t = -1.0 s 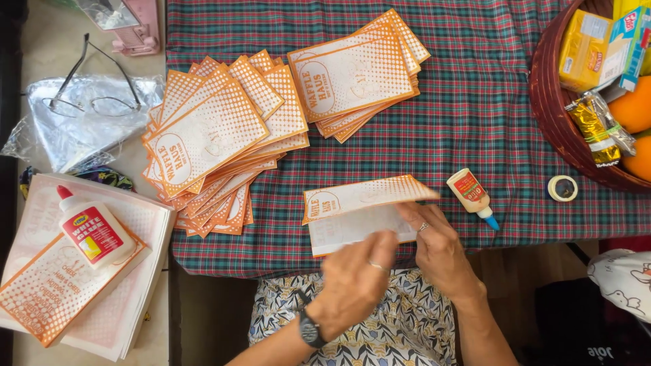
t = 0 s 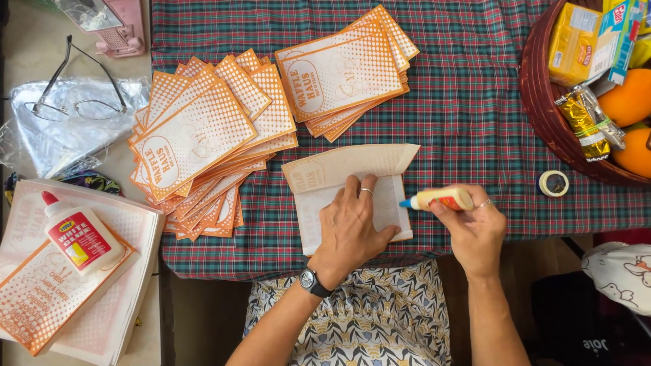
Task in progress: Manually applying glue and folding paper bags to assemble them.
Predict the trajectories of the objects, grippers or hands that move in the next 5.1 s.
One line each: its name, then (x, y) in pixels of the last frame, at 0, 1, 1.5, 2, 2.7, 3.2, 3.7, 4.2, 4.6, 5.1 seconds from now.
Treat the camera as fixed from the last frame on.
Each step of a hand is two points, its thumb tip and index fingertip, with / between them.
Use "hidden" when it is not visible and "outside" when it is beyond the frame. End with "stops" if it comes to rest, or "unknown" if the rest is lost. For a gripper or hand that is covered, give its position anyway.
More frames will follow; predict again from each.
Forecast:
small glue bottle with blue tip: (440, 199) (467, 227) (419, 238) (338, 251) (465, 168) (465, 175) stops
orange and white Waffle Haus paper bag: (351, 198) (353, 197) (348, 181) (347, 182) (356, 212) stops
left hand: (394, 233)/(373, 179) (396, 234)/(375, 174) (374, 218)/(373, 180) (357, 196)/(368, 184) (379, 278)/(386, 278) (332, 270)/(328, 269) (313, 259)/(324, 243) (312, 259)/(323, 242) (310, 257)/(320, 238) (316, 259)/(320, 246)
right hand: (434, 203)/(445, 192) (463, 232)/(471, 221) (410, 245)/(419, 231) (330, 258)/(335, 242) (464, 175)/(465, 156) (405, 247)/(404, 237) (401, 247)/(398, 239) stops

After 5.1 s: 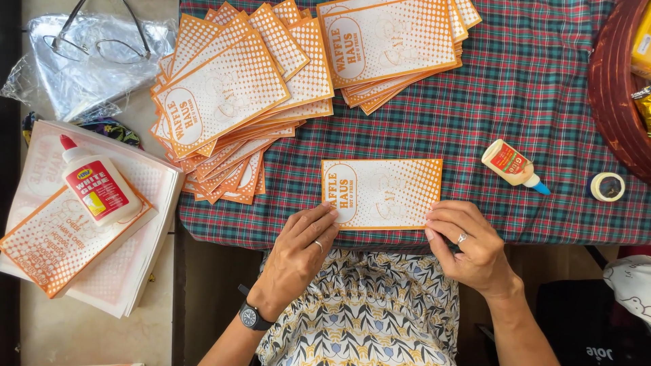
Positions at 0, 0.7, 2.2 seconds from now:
orange and white Waffle Haus paper bag: (381, 194) (379, 194) (246, 91)
orange and white Waffle Haus paper bag: (386, 38) (386, 38) (372, 194)
left hand: (335, 236)/(341, 223) (400, 210)/(417, 183) (305, 137)/(258, 85)
right hand: (426, 230)/(427, 225) (430, 229)/(426, 160) (410, 232)/(381, 200)

